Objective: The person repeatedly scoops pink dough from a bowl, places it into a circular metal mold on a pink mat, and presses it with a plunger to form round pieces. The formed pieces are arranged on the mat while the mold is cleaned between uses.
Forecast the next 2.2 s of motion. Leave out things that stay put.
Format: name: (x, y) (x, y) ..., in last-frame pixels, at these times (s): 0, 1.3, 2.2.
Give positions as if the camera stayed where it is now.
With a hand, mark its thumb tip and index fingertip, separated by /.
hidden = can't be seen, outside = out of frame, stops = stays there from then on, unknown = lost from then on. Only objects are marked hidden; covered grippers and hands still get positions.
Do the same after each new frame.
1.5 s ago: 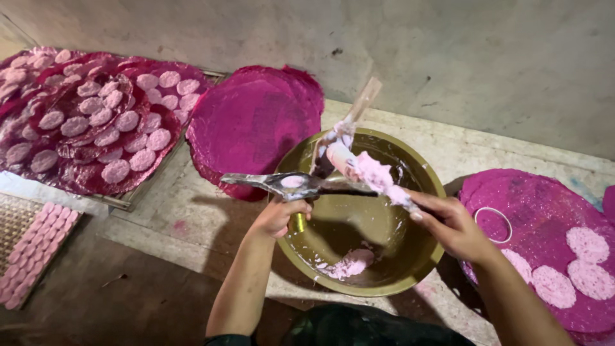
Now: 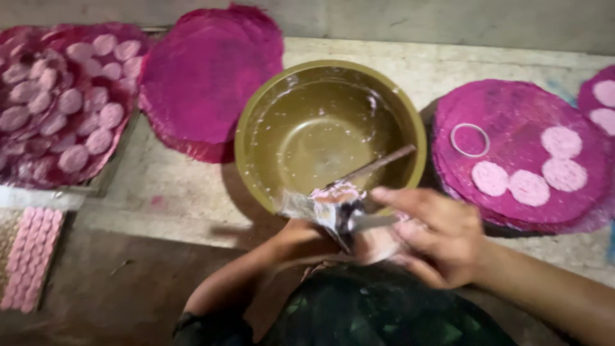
metal dough press with brass nozzle: (338, 219) outside outside
round tray with pink mat and four dough rounds: (519, 156) (532, 154) (531, 153)
circular ring mold: (470, 140) (470, 140) (497, 182)
left hand: (357, 242)/(362, 214) (447, 171)/(426, 157) (512, 202)/(506, 179)
right hand: (396, 247)/(399, 219) outside outside/(610, 182)

